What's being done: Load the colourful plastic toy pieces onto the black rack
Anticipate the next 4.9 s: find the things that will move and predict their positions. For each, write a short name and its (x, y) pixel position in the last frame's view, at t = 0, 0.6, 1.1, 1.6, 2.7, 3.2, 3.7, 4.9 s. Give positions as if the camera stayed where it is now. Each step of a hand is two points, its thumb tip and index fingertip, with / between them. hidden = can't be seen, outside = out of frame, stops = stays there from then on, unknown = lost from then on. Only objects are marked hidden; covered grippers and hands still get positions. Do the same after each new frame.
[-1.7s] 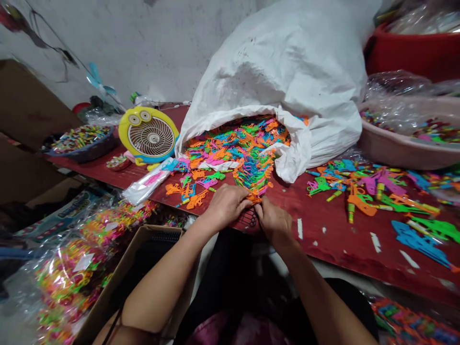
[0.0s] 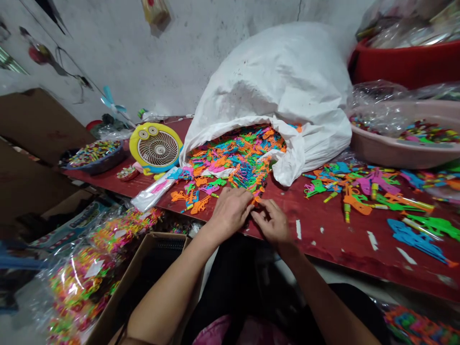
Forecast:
orange plastic toy gun: (257, 200) (291, 199) (298, 198) (298, 198) (298, 198) (298, 198) (294, 201) (327, 255)
black plastic rack: (251, 192) (249, 193) (258, 195) (259, 195) (258, 197) (254, 197) (257, 203) (257, 203)
small green-yellow toy tip: hidden hidden hidden hidden (263, 220) (270, 227) (279, 222) (297, 233)
left hand: (254, 204)/(251, 205) (254, 215)/(252, 208) (269, 221)/(266, 217) (268, 222)/(264, 218) (268, 221)/(269, 221) (274, 229)/(276, 220) (287, 226)/(289, 231) (311, 239)/(305, 249)
right hand: (256, 211)/(254, 203) (296, 207)/(298, 206) (267, 211)/(269, 214) (278, 212)/(284, 221) (270, 196)/(268, 201) (314, 202)/(319, 208) (306, 201)/(310, 197) (331, 248)/(327, 243)

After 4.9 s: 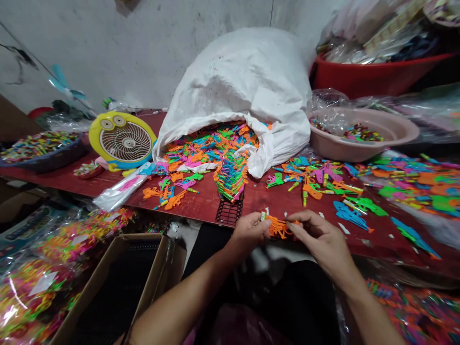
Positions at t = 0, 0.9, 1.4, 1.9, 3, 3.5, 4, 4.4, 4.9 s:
orange plastic toy gun: (280, 227) (305, 233) (301, 234) (296, 235) (290, 253) (300, 257) (296, 252) (294, 253) (298, 255)
small green-yellow toy tip: (263, 217) (269, 232) (278, 237) (277, 238) (270, 239) (270, 235) (268, 235) (272, 241) (275, 245)
left hand: (274, 221)/(270, 230) (283, 240)/(281, 237) (288, 246)/(286, 248) (285, 246)/(277, 253) (282, 246)/(272, 256) (282, 242)/(279, 252) (280, 242)/(278, 246) (281, 248)/(276, 257) (285, 254)/(276, 263)
right hand: (288, 226)/(287, 223) (301, 234)/(302, 234) (298, 233)/(298, 231) (296, 237)/(295, 235) (291, 255)/(285, 228) (305, 257)/(293, 244) (294, 245)/(294, 251) (296, 250)/(291, 249) (297, 249)/(296, 254)

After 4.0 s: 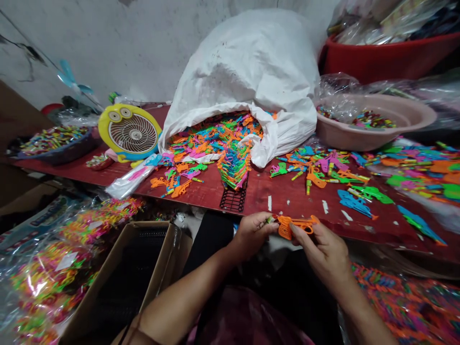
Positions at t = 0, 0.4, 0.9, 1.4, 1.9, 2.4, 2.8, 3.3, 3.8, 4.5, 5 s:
orange plastic toy gun: (295, 226) (295, 229) (297, 230) (296, 228) (301, 228) (270, 204) (257, 195) (253, 198) (259, 184) (256, 182) (251, 186)
small green-yellow toy tip: (270, 219) (274, 225) (276, 228) (276, 227) (269, 220) (263, 213) (258, 208) hidden hidden hidden hidden
left hand: (281, 225)/(280, 229) (282, 231)/(278, 240) (286, 236)/(277, 245) (284, 234)/(284, 241) (284, 237)/(289, 236) (265, 219)/(265, 220) (258, 213)/(265, 214) (250, 212)/(256, 212) (226, 201)/(232, 196) (230, 200)/(235, 197) (230, 203)/(235, 203)
right hand: (295, 227)/(295, 233) (297, 232)/(292, 232) (298, 231)/(296, 236) (292, 233)/(290, 237) (294, 230)/(289, 238) (282, 219)/(273, 218) (261, 213)/(258, 208) (253, 208)/(254, 209) (252, 191)/(257, 191) (253, 190)/(254, 188) (248, 193)/(248, 189)

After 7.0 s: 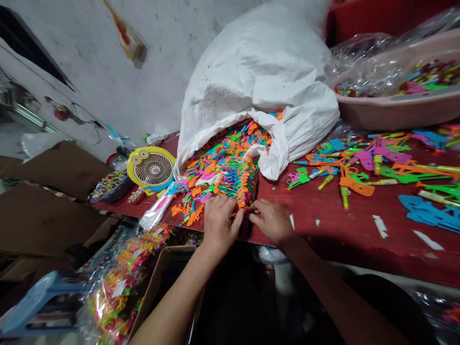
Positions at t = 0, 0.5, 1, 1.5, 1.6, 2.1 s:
orange plastic toy gun: (241, 202) (241, 192) (232, 192) (218, 196) stops
left hand: (242, 208)/(240, 210) (241, 201)/(239, 204) (235, 199)/(230, 192) (225, 199)/(216, 190) (222, 204)/(207, 200) (226, 210)/(227, 213)
right hand: (252, 213)/(251, 212) (250, 208)/(248, 208) (256, 203)/(252, 203) (249, 185)/(244, 171) (249, 184)/(245, 173) (251, 188)/(254, 187)

